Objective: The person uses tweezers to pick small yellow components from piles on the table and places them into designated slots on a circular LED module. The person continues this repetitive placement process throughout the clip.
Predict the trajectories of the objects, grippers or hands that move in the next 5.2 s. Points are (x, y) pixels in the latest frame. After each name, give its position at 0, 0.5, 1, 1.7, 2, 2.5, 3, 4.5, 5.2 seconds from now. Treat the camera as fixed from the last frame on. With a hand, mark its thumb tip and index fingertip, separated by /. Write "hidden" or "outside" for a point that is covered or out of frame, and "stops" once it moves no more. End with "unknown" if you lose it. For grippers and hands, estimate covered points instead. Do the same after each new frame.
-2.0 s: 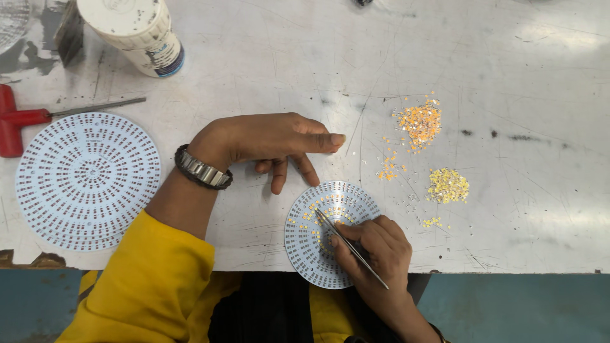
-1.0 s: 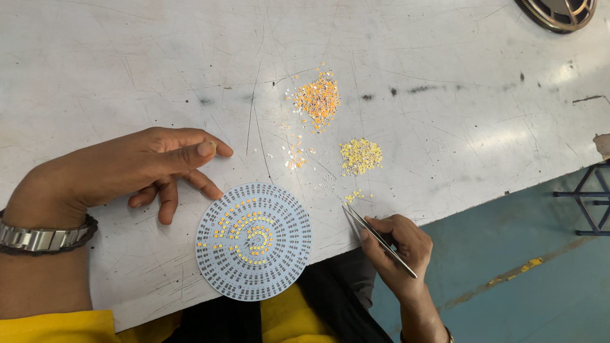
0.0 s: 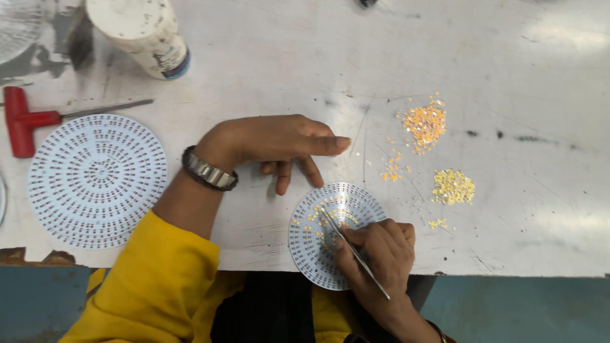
metal tweezers: (356, 254) (357, 251) (453, 277) (448, 271) (455, 274) (433, 279) (358, 250) (455, 254) (458, 283)
left hand: (346, 144)/(331, 153) (346, 145)/(332, 151) (342, 143)/(328, 157) (341, 141)/(326, 155) (341, 141)/(328, 155) (345, 145)/(321, 161) (346, 145)/(333, 149) (323, 105)/(318, 115) (322, 128)/(308, 142)
right hand: (338, 242)/(347, 236) (338, 237)/(349, 233) (440, 257)/(446, 253) (432, 253)/(442, 250) (439, 253)/(446, 250) (421, 253)/(426, 256) (338, 236)/(349, 232) (475, 265)/(459, 259) (442, 262)/(450, 264)

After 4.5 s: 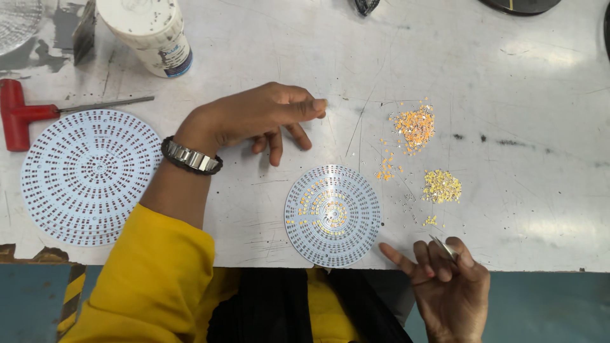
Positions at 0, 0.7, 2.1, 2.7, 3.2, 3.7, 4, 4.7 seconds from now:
metal tweezers: (445, 250) (448, 278) (362, 234) (422, 248) (465, 267) (459, 263) (427, 267) (356, 243)
left hand: (323, 105)/(315, 116) (320, 128)/(304, 143) (333, 138)/(317, 143) (333, 138)/(318, 145) (331, 136)/(321, 149) (333, 137)/(320, 149) (337, 138)/(330, 153) (341, 140)/(325, 156)
right hand: (464, 260)/(449, 255) (433, 260)/(440, 261) (341, 234)/(346, 218) (401, 233)/(405, 227) (450, 251)/(454, 250) (442, 247)/(449, 245) (409, 246)/(414, 244) (337, 233)/(347, 226)

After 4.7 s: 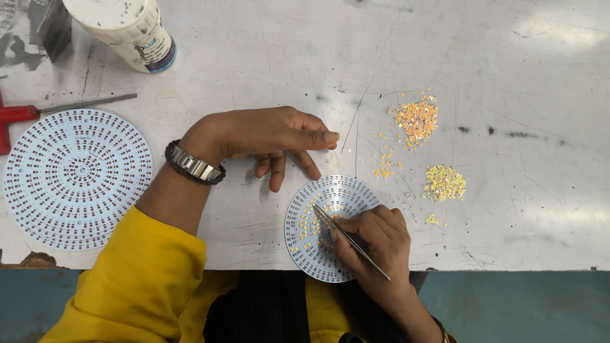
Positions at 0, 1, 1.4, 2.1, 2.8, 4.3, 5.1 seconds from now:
metal tweezers: (353, 243) (472, 270) (476, 269) (365, 252) (363, 245) (460, 257) (356, 249)
right hand: (333, 233)/(343, 226) (456, 255)/(462, 253) (457, 253)/(464, 251) (349, 240)/(356, 235) (342, 235)/(348, 225) (443, 243)/(452, 238) (338, 238)/(348, 233)

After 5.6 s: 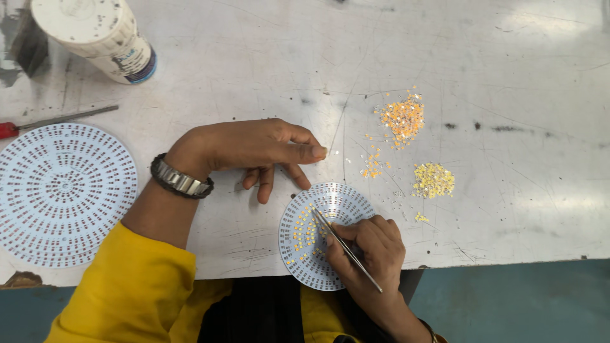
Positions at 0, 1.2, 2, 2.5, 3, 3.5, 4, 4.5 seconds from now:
metal tweezers: (348, 251) (445, 263) (445, 259) (352, 256) (349, 251) (439, 310) (437, 274) (432, 260)
round LED board with yellow chips: (328, 236) (328, 236) (328, 236) (328, 236) (328, 236) (329, 236) (330, 224) (329, 225)
left hand: (324, 153)/(313, 160) (320, 149)/(307, 160) (318, 153)/(313, 160) (322, 153)/(313, 164) (323, 156)/(318, 161) (320, 153)/(311, 159) (309, 146)/(298, 152) (310, 134)/(309, 146)
right hand: (332, 240)/(341, 234) (427, 244)/(435, 241) (432, 241)/(437, 239) (333, 240)/(343, 237) (332, 239)/(342, 233) (441, 302)/(421, 303) (445, 270)/(429, 279) (419, 246)/(423, 240)

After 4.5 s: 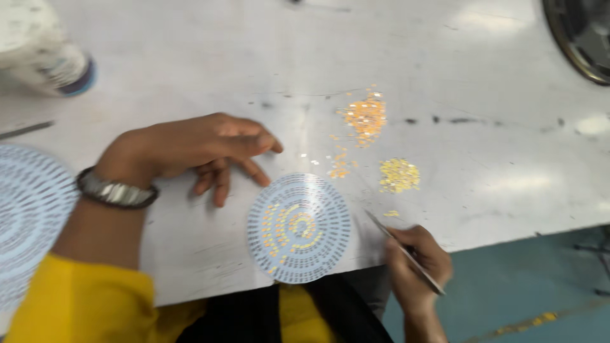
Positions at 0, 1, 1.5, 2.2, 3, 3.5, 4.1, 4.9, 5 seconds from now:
metal tweezers: (405, 252) (387, 208) (387, 204) (341, 244) (369, 236) (366, 216) (364, 215) (321, 238) (320, 238)
left hand: (272, 139)/(275, 151) (274, 147)/(274, 161) (275, 147)/(275, 161) (275, 146)/(275, 158) (274, 147)/(278, 161) (279, 149)/(277, 161) stops
right hand: (391, 240)/(395, 234) (369, 196)/(377, 188) (371, 194)/(378, 186) (322, 235)/(329, 230) (343, 216)/(348, 208) (348, 203)/(357, 197) (348, 203)/(356, 198) (300, 232)/(307, 221) (301, 234)/(307, 221)

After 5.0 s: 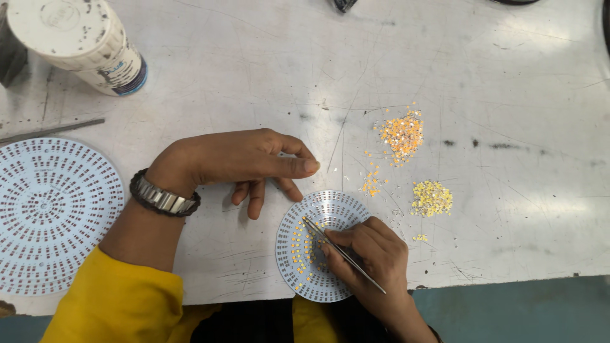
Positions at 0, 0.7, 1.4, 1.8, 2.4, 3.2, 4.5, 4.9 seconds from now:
metal tweezers: (345, 255) (400, 242) (398, 241) (397, 243) (348, 259) (395, 219) (350, 266) (347, 260)
right hand: (325, 248)/(333, 236) (382, 227)/(391, 221) (380, 228)/(389, 219) (380, 230)/(387, 220) (327, 246)/(336, 239) (381, 204)/(390, 199) (335, 249)/(344, 245) (328, 245)/(338, 241)

